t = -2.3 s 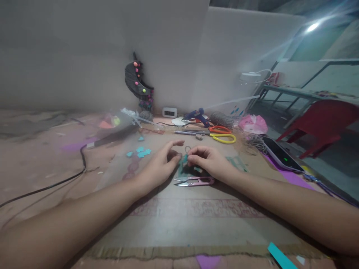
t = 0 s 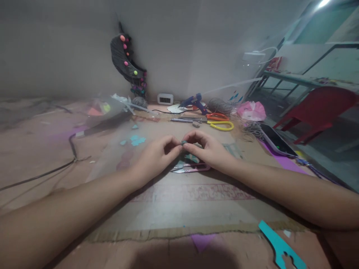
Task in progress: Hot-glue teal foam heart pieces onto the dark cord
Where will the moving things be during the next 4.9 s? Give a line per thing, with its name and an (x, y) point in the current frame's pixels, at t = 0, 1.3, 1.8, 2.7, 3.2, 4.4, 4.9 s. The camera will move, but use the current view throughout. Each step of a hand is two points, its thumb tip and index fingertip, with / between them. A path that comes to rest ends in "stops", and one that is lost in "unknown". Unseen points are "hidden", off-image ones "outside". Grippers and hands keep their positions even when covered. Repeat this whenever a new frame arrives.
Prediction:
right hand: (184, 146)/(184, 144) (185, 145)/(183, 141) (185, 146)/(183, 146) (185, 142)/(184, 142) (185, 143)/(185, 144) (190, 136)/(188, 137) (192, 137)/(193, 135)

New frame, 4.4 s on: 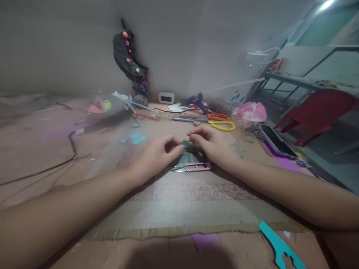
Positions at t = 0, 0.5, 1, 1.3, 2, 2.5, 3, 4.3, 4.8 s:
left hand: (182, 147)/(180, 152) (182, 147)/(180, 152) (182, 148)/(182, 152) (183, 149)/(181, 153) (182, 148)/(181, 152) (182, 145)/(180, 149) (183, 146)/(180, 151) (183, 143)/(180, 148) (183, 142)/(185, 143)
right hand: (191, 135)/(189, 136) (193, 136)/(194, 134) (186, 143)/(184, 142) (185, 143)/(185, 146) (191, 134)/(186, 137) (187, 138)/(185, 142) (188, 137)/(186, 145) (188, 137)/(187, 143) (189, 138)/(190, 140)

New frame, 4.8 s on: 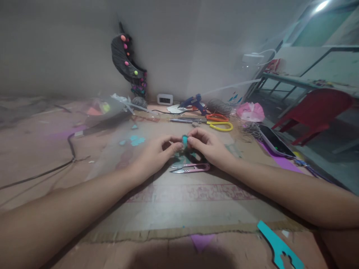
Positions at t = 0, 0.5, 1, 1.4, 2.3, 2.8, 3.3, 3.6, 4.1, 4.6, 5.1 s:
left hand: (181, 143)/(183, 144) (167, 128)/(165, 135) (172, 132)/(173, 132) (173, 133)/(174, 135) (173, 139)/(171, 136) (172, 142)/(172, 139) (173, 142)/(173, 139) (172, 142)/(173, 139) (170, 138)/(174, 136) (177, 135)/(180, 139) (180, 139)/(177, 146)

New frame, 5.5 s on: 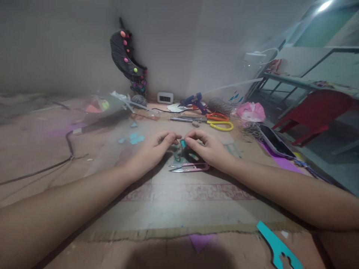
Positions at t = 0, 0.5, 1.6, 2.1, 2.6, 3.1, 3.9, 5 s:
dark cord with teal foam heart: (182, 143) (181, 142) (183, 142) (199, 158) (200, 158) (189, 136) (184, 143) (181, 141)
left hand: (178, 135)/(181, 142) (179, 138)/(177, 145) (181, 143)/(185, 139) (182, 143)/(184, 144) (182, 143)/(183, 144) (182, 141)/(175, 148) (185, 144)/(182, 144) (182, 139)/(178, 143)
right hand: (185, 139)/(186, 144) (183, 141)/(184, 145) (183, 140)/(188, 148) (190, 140)/(188, 141) (203, 160)/(198, 159) (190, 134)/(190, 140) (187, 144)/(187, 142) (193, 175)/(189, 172)

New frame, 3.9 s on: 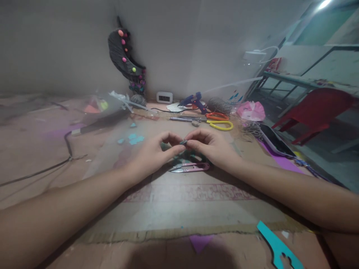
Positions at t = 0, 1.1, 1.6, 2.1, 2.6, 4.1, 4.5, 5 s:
pink thread snips: (190, 167) (186, 170) (198, 135) (194, 135) (194, 137) (194, 136) (194, 136) (196, 133)
left hand: (184, 144)/(182, 144) (182, 139)/(177, 143) stops
right hand: (186, 144)/(186, 142) (193, 175)/(189, 172) (199, 136)/(186, 129) (196, 137)/(186, 130) (195, 138)/(186, 133) (195, 138)/(185, 131) (194, 139)/(185, 133) (195, 137)/(186, 130)

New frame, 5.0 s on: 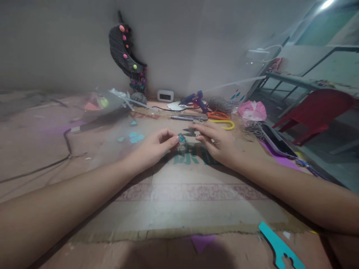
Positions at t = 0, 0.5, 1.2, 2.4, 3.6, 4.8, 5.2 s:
pink thread snips: (198, 132) (195, 135) (196, 135) (202, 146) (188, 172) stops
left hand: (183, 138)/(177, 145) (183, 137)/(176, 143) (182, 137)/(176, 144) (182, 136)/(177, 138) (185, 145)/(182, 151) (182, 141)/(178, 148) (180, 139)/(178, 145)
right hand: (197, 136)/(188, 129) (197, 138)/(186, 132) (196, 138)/(187, 131) (198, 148)/(188, 138) (187, 142)/(189, 149) (183, 150)/(184, 153) (185, 147)/(185, 146)

